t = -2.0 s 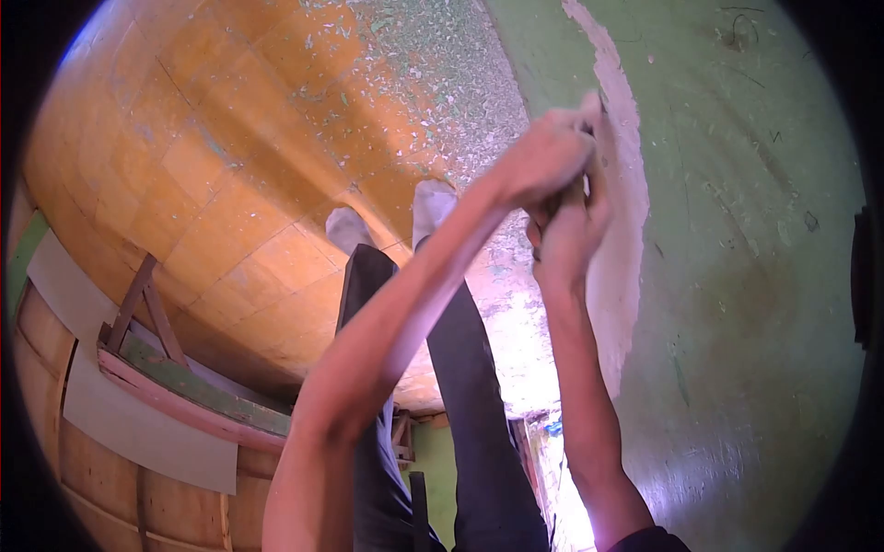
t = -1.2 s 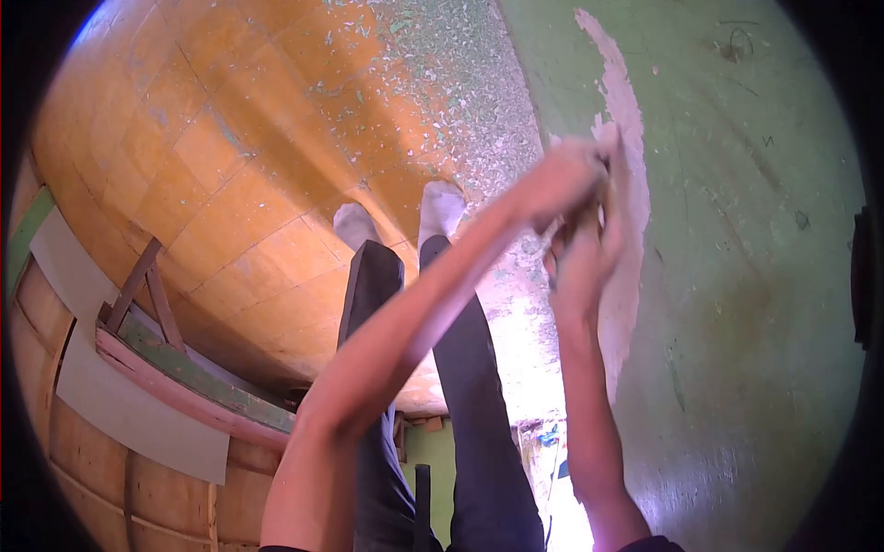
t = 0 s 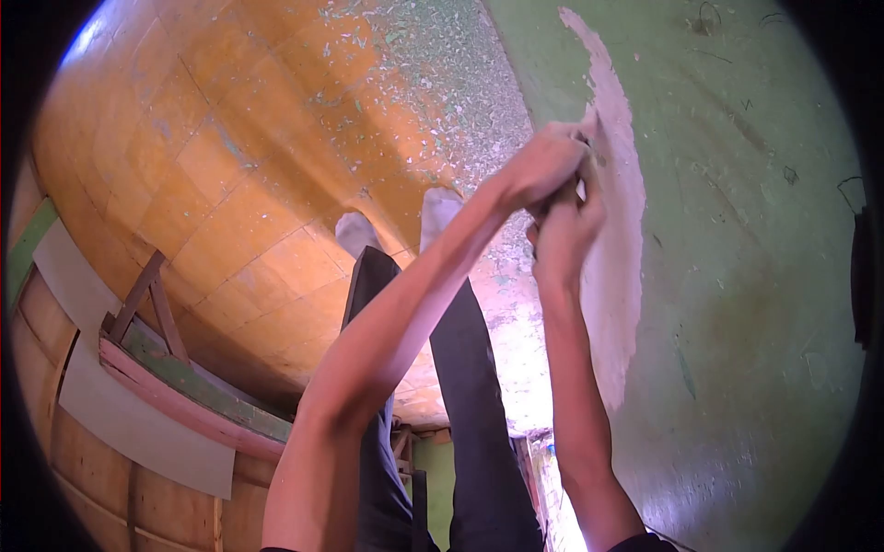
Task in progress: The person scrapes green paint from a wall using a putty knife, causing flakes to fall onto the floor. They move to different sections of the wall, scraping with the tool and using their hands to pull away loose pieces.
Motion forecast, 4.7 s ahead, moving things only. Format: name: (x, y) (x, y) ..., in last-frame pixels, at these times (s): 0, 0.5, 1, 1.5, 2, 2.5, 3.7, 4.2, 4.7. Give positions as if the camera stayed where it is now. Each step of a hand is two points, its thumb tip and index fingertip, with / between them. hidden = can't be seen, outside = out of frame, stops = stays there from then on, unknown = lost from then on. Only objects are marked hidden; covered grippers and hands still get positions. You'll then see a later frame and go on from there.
putty knife with green handle: (583, 168) (573, 140) (601, 258) (588, 248) (579, 215) (561, 201) (575, 195) (573, 185) (586, 221)
left hand: (579, 161)/(593, 135) (573, 130)/(577, 140) (612, 232)/(627, 197) (605, 214)/(612, 181) (586, 202)/(593, 179) (570, 192)/(577, 180) (573, 209)/(581, 161) (575, 201)/(582, 152) (584, 223)/(597, 166)
right hand: (568, 169)/(572, 151) (562, 142)/(567, 122) (604, 244)/(604, 213) (590, 235)/(591, 209) (573, 213)/(570, 195) (555, 204)/(564, 180) (556, 216)/(557, 204) (540, 206)/(558, 202) (556, 227)/(566, 221)

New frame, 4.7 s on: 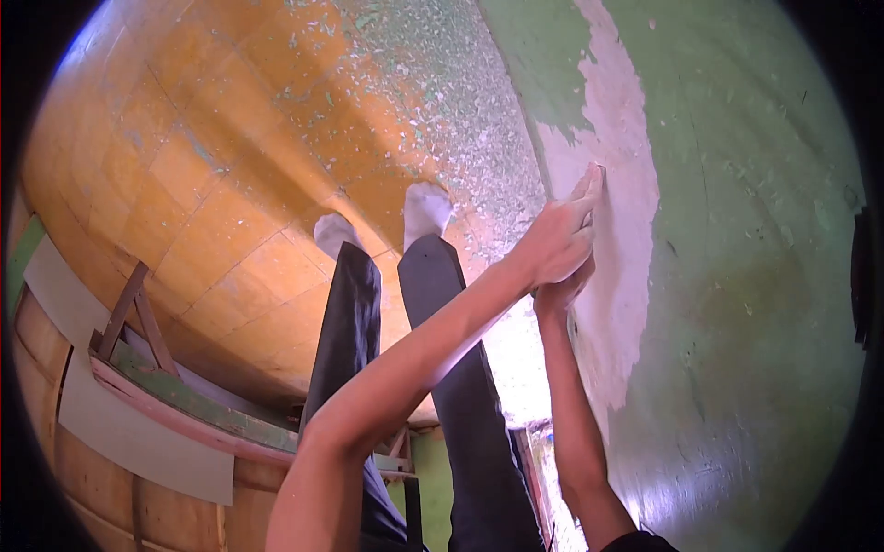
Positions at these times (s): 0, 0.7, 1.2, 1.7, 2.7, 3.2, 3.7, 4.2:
putty knife with green handle: (586, 221) (569, 167) (583, 197) (580, 187) (549, 458) outside (514, 514) hidden
small flat grey bar: hidden hidden hidden hidden hidden outside (107, 483) hidden
left hand: (584, 224)/(599, 158) (571, 176)/(575, 138) (585, 199)/(592, 165) (582, 195)/(593, 147) (254, 364)/(251, 361) outside/(170, 536) (83, 470)/(91, 459) unknown
right hand: (551, 226)/(562, 219) (551, 196)/(546, 192) (566, 203)/(556, 207) (556, 206)/(551, 198) (542, 466)/(547, 470) outside (489, 521)/(494, 512) unknown

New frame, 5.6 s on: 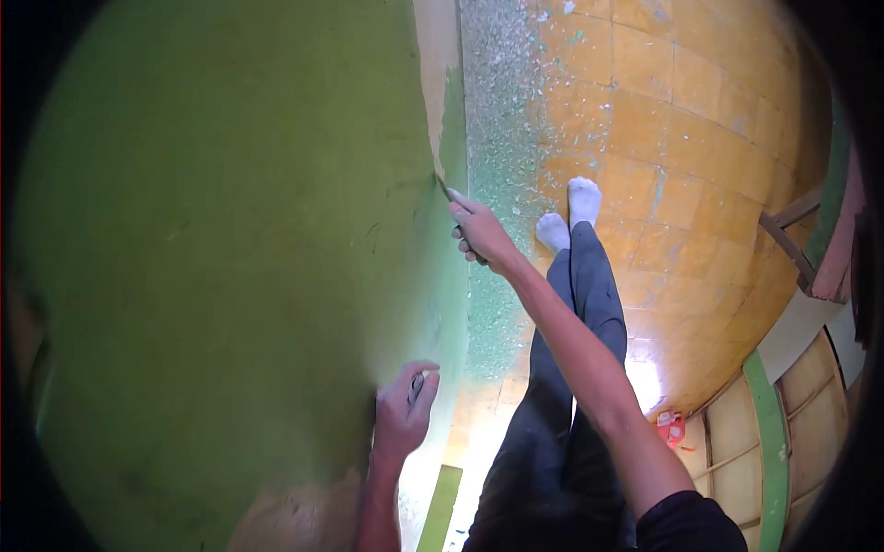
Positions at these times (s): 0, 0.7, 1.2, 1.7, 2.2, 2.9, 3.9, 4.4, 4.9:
putty knife with green handle: (456, 206) (459, 186) (465, 178) (464, 148) (469, 133) (462, 140) (465, 126) (464, 120) (463, 129)
right hand: (452, 212)/(453, 196) (462, 191)/(455, 178) (466, 180)/(457, 167) (466, 152)/(462, 139) (471, 136)/(464, 126) (460, 142)/(457, 134) (463, 126)/(459, 114) (464, 124)/(460, 113) (463, 132)/(458, 122)

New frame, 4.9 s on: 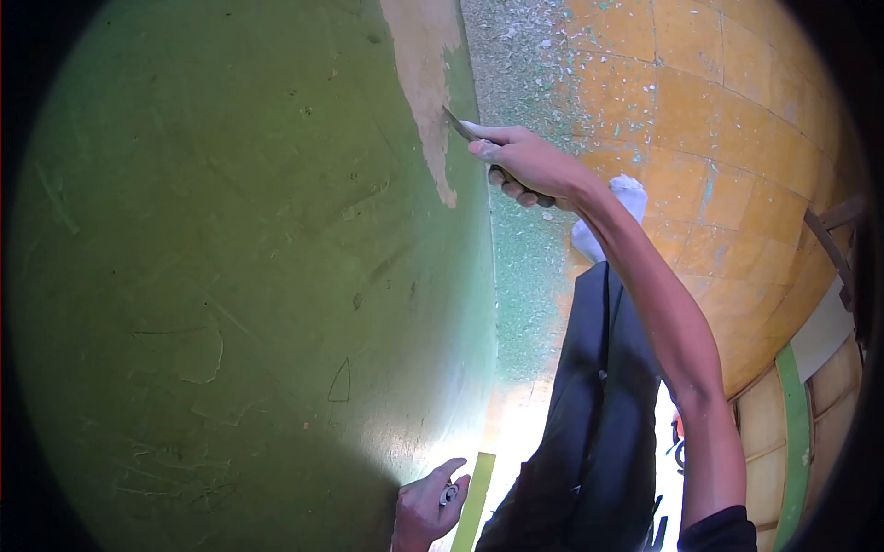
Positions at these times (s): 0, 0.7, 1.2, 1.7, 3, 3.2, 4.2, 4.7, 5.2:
putty knife with green handle: (477, 142) (474, 123) (478, 117) (608, 145) (680, 185) (589, 138) (489, 98) (486, 88) (482, 70)
small flat grey bar: (449, 493) (449, 493) (450, 493) (454, 485) (503, 418) (504, 357) (463, 312) stops
left hand: (463, 477)/(460, 461) (459, 476)/(456, 461) (463, 475)/(460, 460) (467, 474)/(460, 461) (513, 407)/(503, 396) (521, 344)/(510, 337) (480, 295)/(481, 291) stops
right hand: (476, 149)/(468, 128) (465, 122)/(463, 97) (466, 121)/(462, 96) (599, 145)/(597, 118) (672, 178)/(671, 151) (575, 135)/(564, 110) (494, 116)/(464, 79) (490, 106)/(461, 75) (484, 85)/(462, 57)

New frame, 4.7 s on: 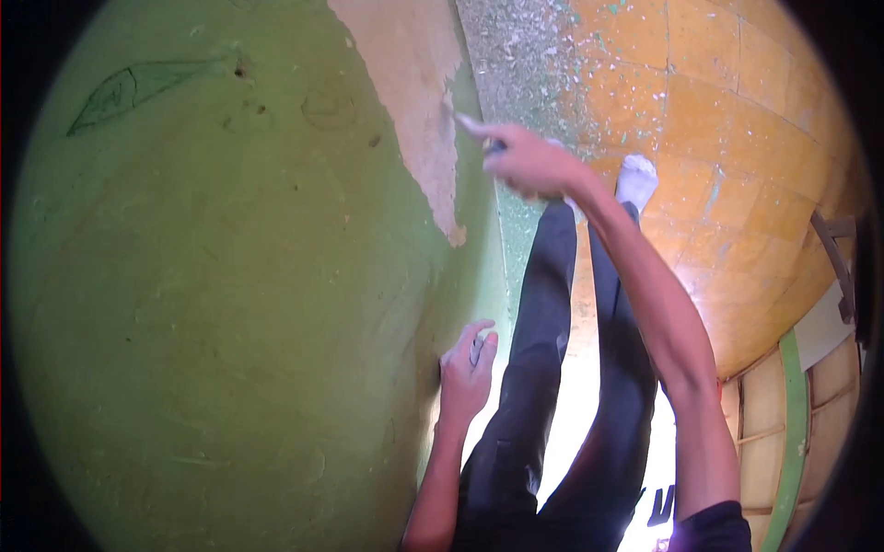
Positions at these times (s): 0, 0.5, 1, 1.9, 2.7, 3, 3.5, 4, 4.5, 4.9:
putty knife with green handle: (492, 142) (487, 116) (485, 125) (482, 108) (502, 213) (497, 196) (458, 178) (487, 129) (538, 202) (512, 175)
small flat grey bar: (477, 349) (477, 347) (476, 347) (479, 340) (518, 291) (521, 275) (571, 283) (627, 310) (544, 245) (507, 256)
left hand: (490, 336)/(490, 327) (492, 334)/(491, 325) (493, 333)/(492, 326) (493, 328)/(491, 320) (494, 211)/(515, 208) (504, 201)/(515, 218) (468, 170)/(490, 201) (487, 121)/(507, 143) (542, 205)/(553, 219) (507, 227)/(508, 197)
right hand: (496, 169)/(465, 123) (489, 139)/(465, 96) (492, 146)/(467, 108) (486, 126)/(467, 91) (512, 229)/(506, 205) (521, 275)/(519, 240) (573, 304)/(579, 268) (625, 326)/(632, 299) (547, 256)/(537, 231) (505, 171)/(501, 154)

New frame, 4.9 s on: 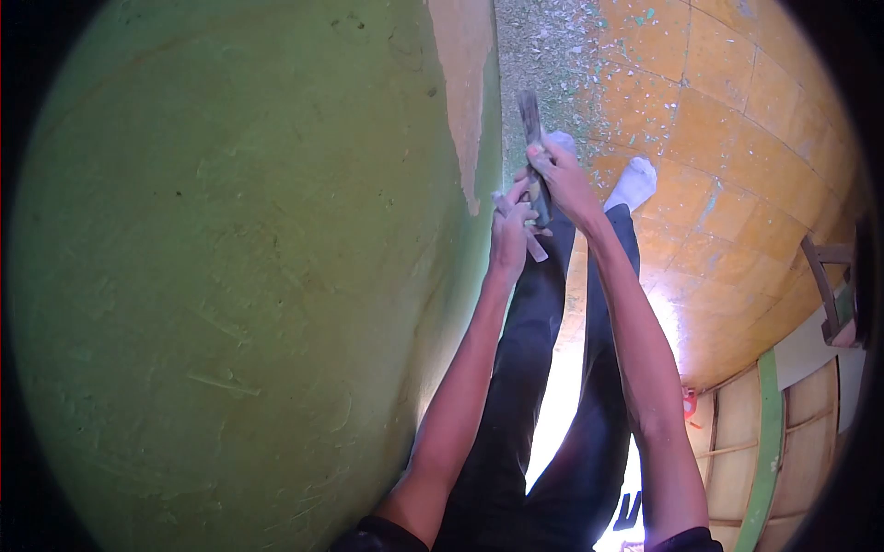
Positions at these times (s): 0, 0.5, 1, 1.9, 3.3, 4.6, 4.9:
putty knife with green handle: (535, 155) (516, 154) (522, 140) (524, 124) (523, 97) (525, 88) (517, 91)
small flat grey bar: (522, 229) (514, 241) (513, 231) (510, 222) (515, 200) (517, 193) (520, 191)
left hand: (527, 201)/(528, 175) (520, 226)/(521, 221) (521, 220)/(522, 221) (512, 225)/(508, 217) (520, 202)/(516, 194) (522, 196)/(516, 187) (523, 194)/(519, 186)
right hand: (529, 149)/(525, 134) (517, 175)/(496, 128) (523, 156)/(501, 111) (524, 145)/(500, 105) (525, 114)/(503, 81) (526, 100)/(506, 65) (520, 102)/(504, 71)

